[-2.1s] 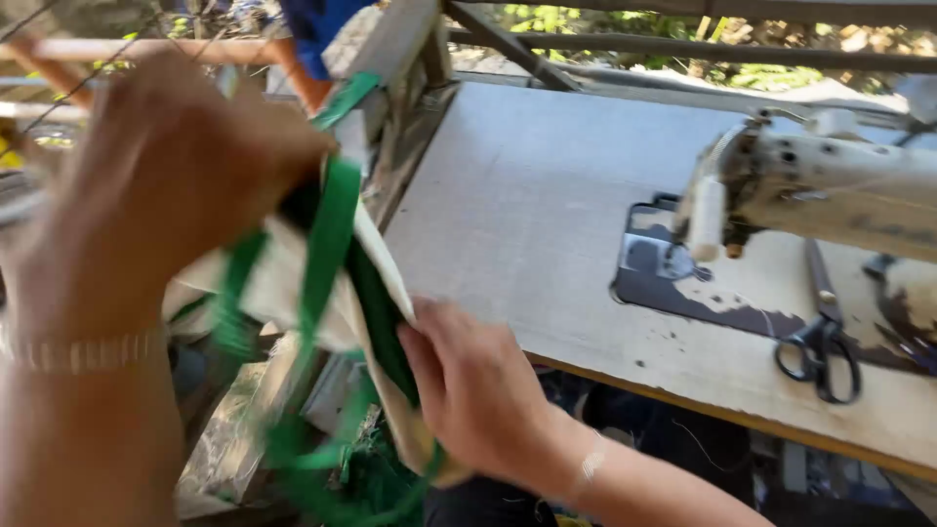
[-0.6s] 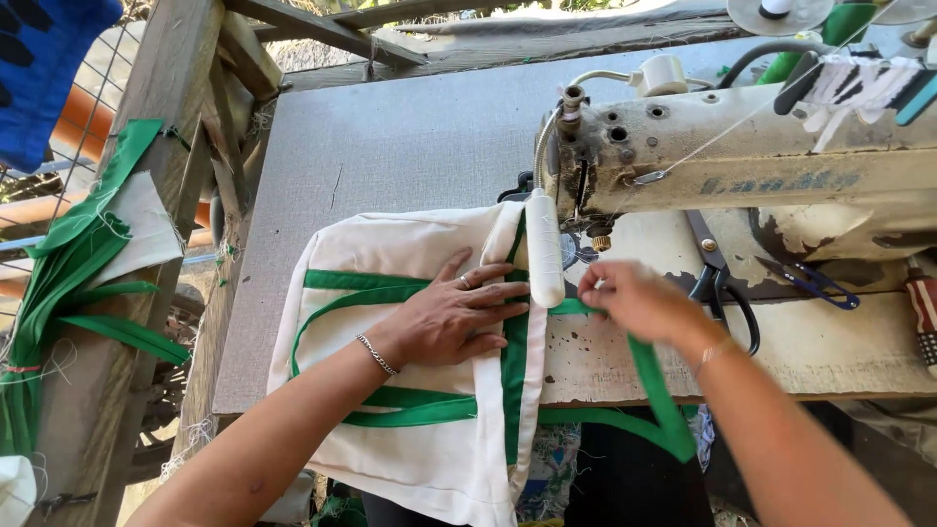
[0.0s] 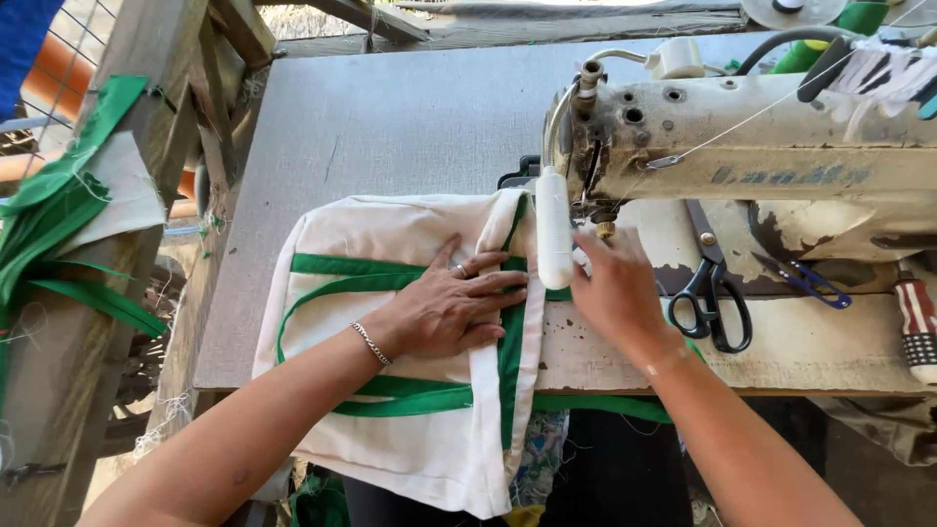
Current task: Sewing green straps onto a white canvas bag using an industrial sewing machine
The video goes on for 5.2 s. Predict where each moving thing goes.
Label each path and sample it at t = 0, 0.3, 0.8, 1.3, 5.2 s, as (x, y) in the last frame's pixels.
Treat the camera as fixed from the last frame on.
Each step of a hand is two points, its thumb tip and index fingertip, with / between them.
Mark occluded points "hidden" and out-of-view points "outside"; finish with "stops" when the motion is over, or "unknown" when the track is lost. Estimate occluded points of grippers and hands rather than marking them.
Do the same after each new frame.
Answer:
white canvas bag with green straps: (398, 344) (405, 343) (424, 318) (436, 296) (413, 309)
left hand: (503, 330)/(528, 295) (503, 327)/(529, 290) (524, 290)/(547, 258) (531, 280)/(534, 260) (505, 305)/(533, 278)
right hand: (572, 262)/(575, 238) (544, 284)/(555, 257) (547, 299)/(550, 271) (557, 272)/(557, 243) (729, 256)/(719, 249)

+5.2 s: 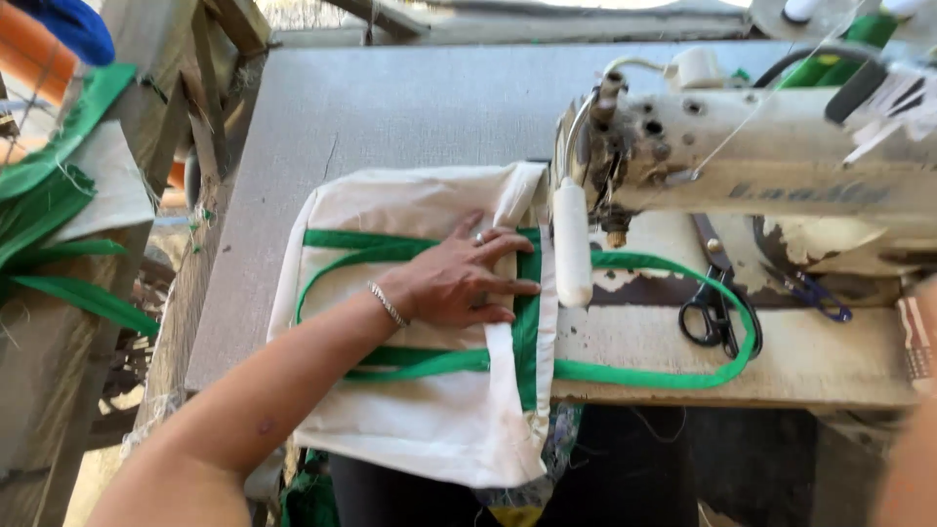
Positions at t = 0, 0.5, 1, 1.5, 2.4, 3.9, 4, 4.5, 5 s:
white canvas bag with green straps: (417, 319) (412, 337) (319, 365) (331, 368) (345, 358) (438, 240) (425, 265) (452, 200) (443, 215)
left hand: (512, 317)/(541, 289) (510, 338)/(544, 302) (419, 376)/(424, 330) (449, 356)/(472, 319) (464, 374)/(487, 316) (549, 349)/(553, 311) (550, 353)/(555, 315) (543, 257)/(553, 236) (543, 287)/(546, 281)

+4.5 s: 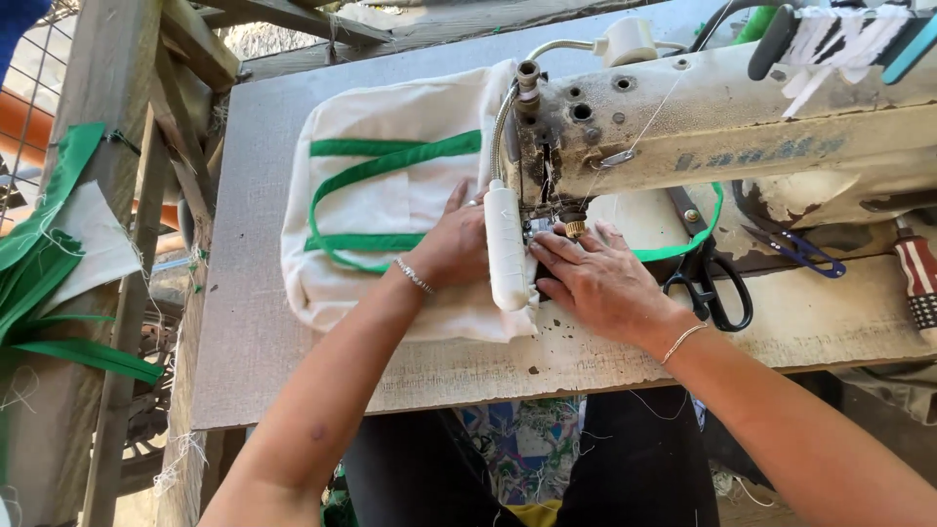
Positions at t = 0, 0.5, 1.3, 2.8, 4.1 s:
left hand: (509, 246)/(518, 224) (509, 277)/(513, 271) (515, 260)/(515, 250) (509, 258)/(503, 261) (508, 255)/(509, 251)
right hand: (540, 281)/(532, 250) (543, 222)/(552, 223) (540, 268)/(540, 271) (562, 242)/(553, 238) (793, 236)/(832, 240)

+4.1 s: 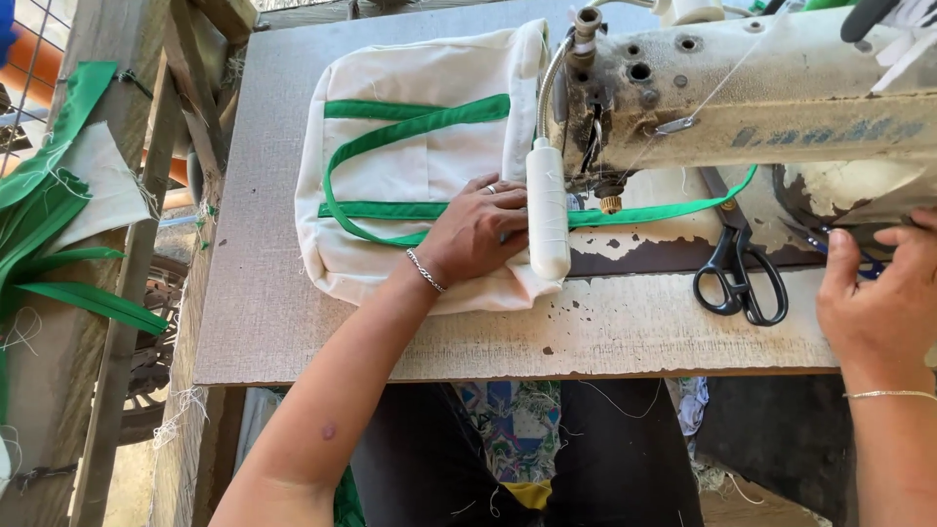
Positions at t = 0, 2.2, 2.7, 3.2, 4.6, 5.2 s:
white canvas bag with green straps: (425, 168) (421, 182) (408, 163) (315, 293) (312, 294) (307, 302)
left hand: (539, 231)/(540, 227) (532, 244)/(534, 238) (515, 230)/(519, 221) (443, 383)/(435, 339) (328, 319)/(366, 301) (348, 344)/(389, 325)

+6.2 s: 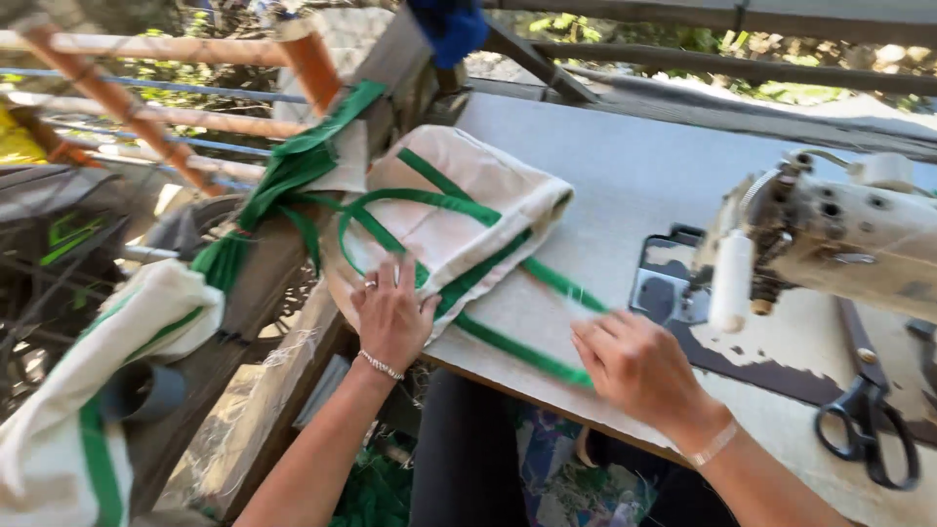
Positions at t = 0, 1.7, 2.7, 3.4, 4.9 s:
white canvas bag with green straps: (439, 227) (475, 282) (512, 315) (550, 332) (574, 326)
left hand: (436, 298)/(417, 252) (578, 299)/(583, 317) (647, 333)/(666, 310) (679, 321)/(688, 288) (679, 306)/(693, 288)
right hand: (575, 335)/(568, 326) (628, 497)/(638, 517) (663, 369)/(669, 348) (703, 324)/(699, 320) (728, 305)/(724, 309)

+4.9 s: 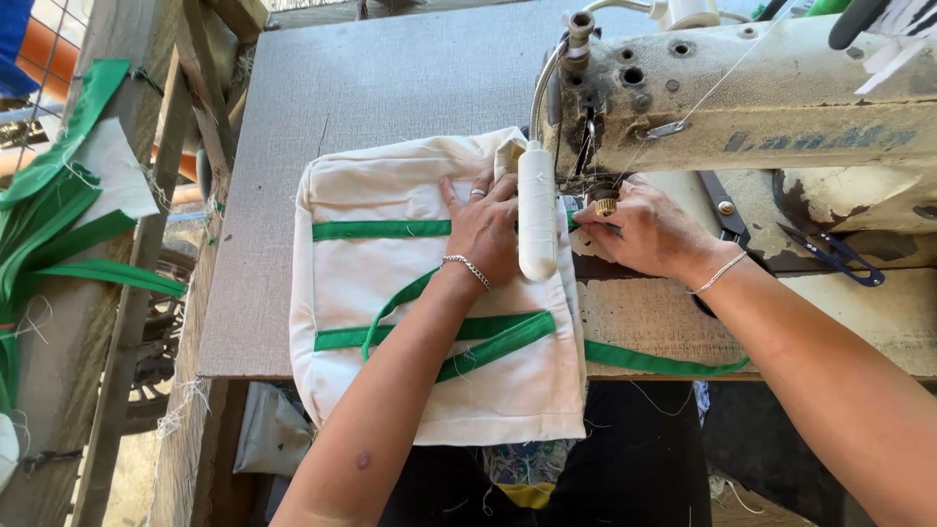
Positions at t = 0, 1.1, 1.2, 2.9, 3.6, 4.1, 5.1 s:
white canvas bag with green straps: (436, 290) (425, 289) (425, 288) (418, 301) (301, 351) (310, 343) (329, 325)
left hand: (536, 230)/(545, 204) (561, 248)/(539, 196) (562, 250)/(539, 193) (545, 272)/(538, 207) (428, 353)/(380, 308) (442, 332)/(444, 272) (466, 322)/(465, 270)
right hand: (581, 213)/(581, 216) (853, 260)/(909, 228) (852, 261)/(911, 228) unknown

